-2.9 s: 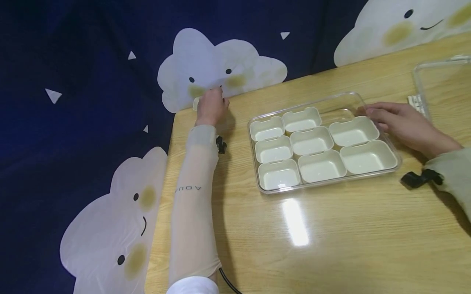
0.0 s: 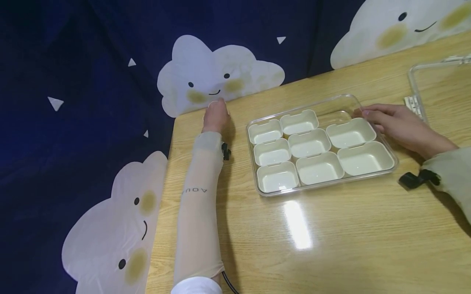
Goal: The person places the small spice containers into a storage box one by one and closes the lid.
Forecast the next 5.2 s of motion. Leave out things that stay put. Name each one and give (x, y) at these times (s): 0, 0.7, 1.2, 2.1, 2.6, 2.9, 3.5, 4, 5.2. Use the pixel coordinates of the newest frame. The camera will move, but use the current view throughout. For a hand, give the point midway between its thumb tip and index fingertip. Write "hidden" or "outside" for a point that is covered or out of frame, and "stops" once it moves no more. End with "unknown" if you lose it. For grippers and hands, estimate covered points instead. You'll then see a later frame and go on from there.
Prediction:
small cream spice container: (219, 105) (221, 103) (224, 91) (259, 79) (280, 76) (292, 77) (319, 78) (332, 84) (343, 94)
left hand: (227, 109) (228, 109) (232, 97) (267, 91) (287, 90) (300, 91) (326, 90) (342, 99) (353, 111)

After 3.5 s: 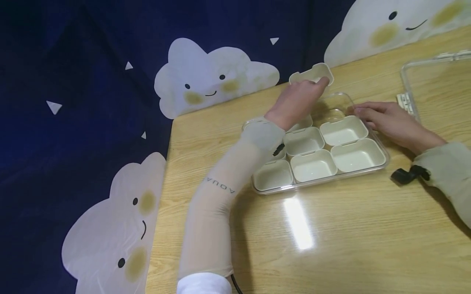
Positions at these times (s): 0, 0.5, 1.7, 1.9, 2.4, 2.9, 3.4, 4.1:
small cream spice container: (312, 78) (325, 83) (336, 93) (336, 97) (336, 103) (336, 105) (336, 105) (330, 110)
left hand: (318, 89) (334, 97) (345, 109) (344, 111) (342, 114) (341, 122) (340, 120) unknown

